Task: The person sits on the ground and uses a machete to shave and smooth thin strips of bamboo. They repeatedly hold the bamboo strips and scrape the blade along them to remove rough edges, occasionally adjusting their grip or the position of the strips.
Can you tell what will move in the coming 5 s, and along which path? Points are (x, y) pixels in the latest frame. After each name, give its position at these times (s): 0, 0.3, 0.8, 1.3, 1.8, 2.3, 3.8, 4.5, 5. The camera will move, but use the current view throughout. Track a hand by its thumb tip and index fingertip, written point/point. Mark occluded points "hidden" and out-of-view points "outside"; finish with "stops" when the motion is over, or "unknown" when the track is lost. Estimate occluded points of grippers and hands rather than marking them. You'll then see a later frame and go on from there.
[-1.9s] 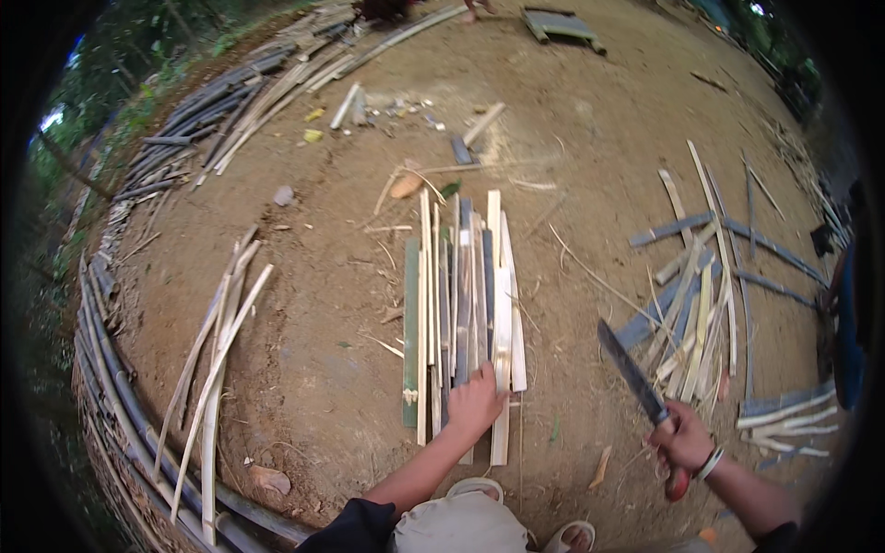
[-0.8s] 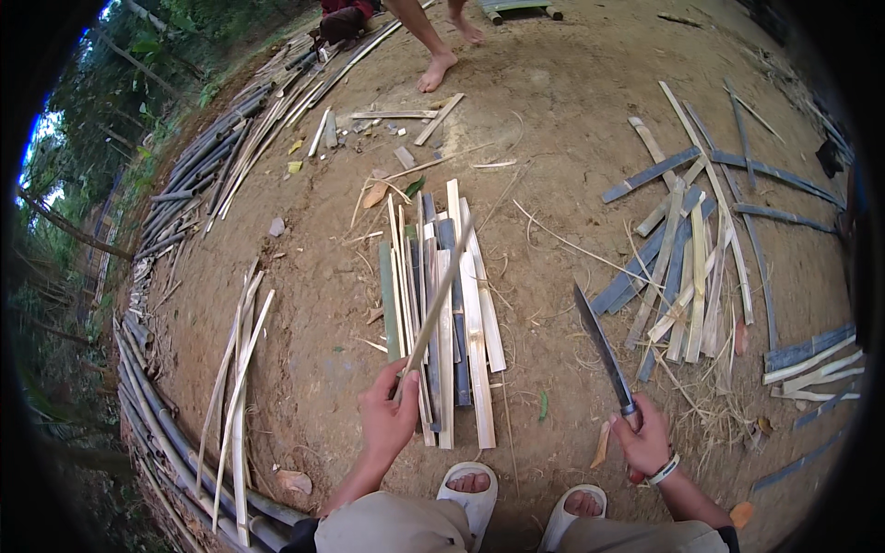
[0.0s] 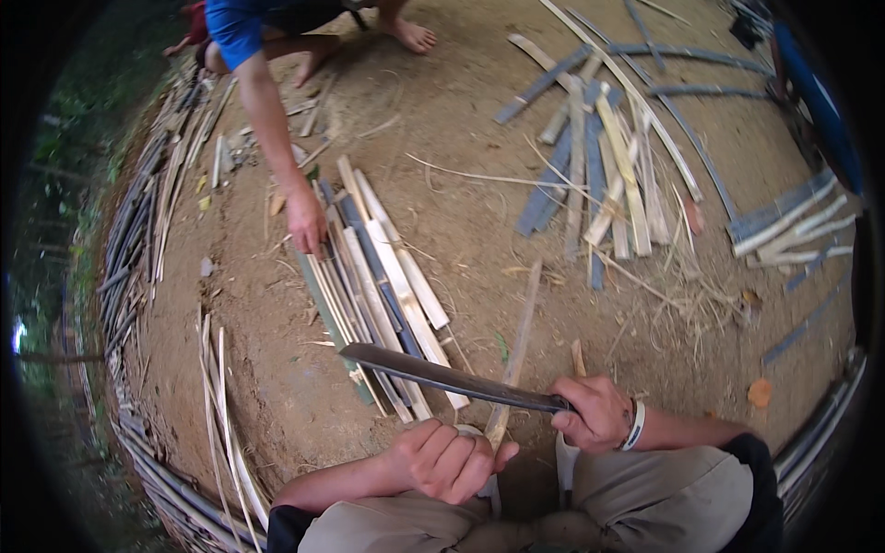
machete with reddish handle: (477, 387) (484, 395) (511, 336) (510, 341) (574, 279) (543, 310) (513, 330) (544, 292) (559, 282)
flat brownish bamboo strip: (513, 366) (520, 368) (519, 360) (501, 354) (506, 342) (514, 351) (519, 353) (521, 337) (520, 340)
left hand: (508, 441)/(469, 446) (503, 439)/(477, 444) (478, 434)/(471, 437) (457, 422)/(448, 431) (457, 414)/(445, 422) (506, 406)/(476, 420) (483, 418)/(463, 431) (469, 432)/(453, 442) (463, 434)/(451, 442)
right hand: (549, 416)/(558, 401) (554, 417)/(572, 403) (556, 372)/(577, 369) (571, 343)/(586, 351) (599, 308)/(612, 321) (589, 343)/(608, 348) (572, 354)/(590, 354) (581, 325)/(596, 332) (592, 305)/(607, 316)

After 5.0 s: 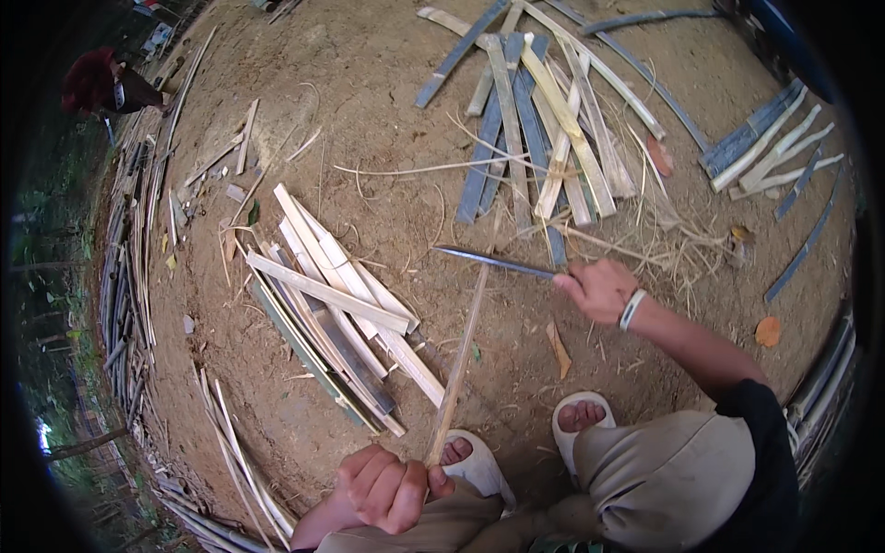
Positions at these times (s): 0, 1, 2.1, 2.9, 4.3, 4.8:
machete with reddish handle: (514, 267) (520, 278) (403, 351) (450, 352) (501, 279) (479, 311)
flat brownish bamboo strip: (459, 362) (493, 380) (423, 375) (457, 377) (419, 377) (442, 383)
left hand: (421, 466)/(410, 476) (513, 491)/(482, 484) (390, 421)/(372, 433) (436, 449)/(413, 467) (390, 477)/(336, 439) (452, 551)/(423, 512)
right hand: (555, 287)/(577, 290) (522, 327)/(535, 339) (483, 380)/(501, 368) (521, 360)/(546, 360) (536, 305)/(555, 315) (514, 336)/(537, 340)

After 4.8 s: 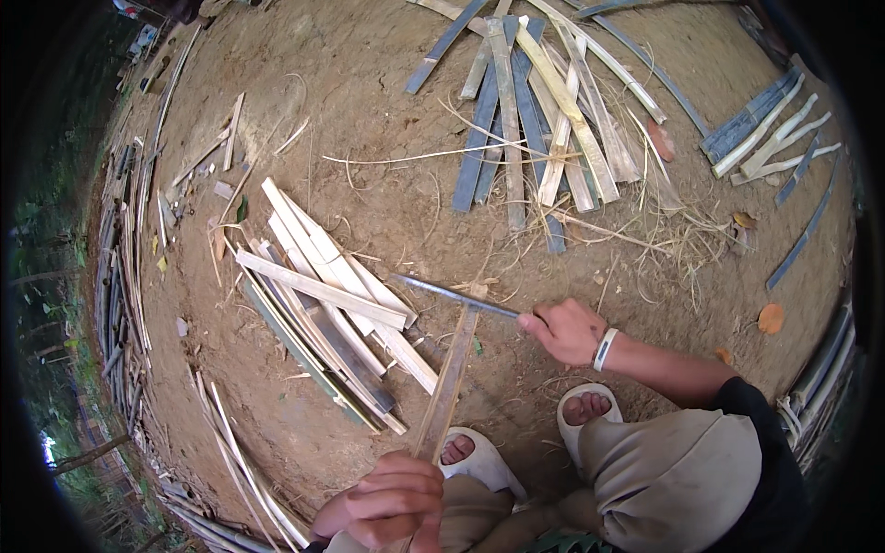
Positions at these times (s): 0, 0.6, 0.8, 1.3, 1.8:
machete with reddish handle: (480, 304) (485, 334) (494, 326) (505, 327) (516, 324)
flat brownish bamboo strip: (447, 387) (433, 388) (427, 392) (409, 384) (398, 392)
left hand: outside/(432, 525) (434, 486)/(404, 511) (426, 489)/(389, 515) (310, 535)/(334, 493) (294, 530)/(317, 486)
right hand: (518, 329)/(540, 332) (535, 345)/(559, 344) (544, 338)/(566, 336) (552, 348)/(572, 340) (561, 343)/(580, 341)

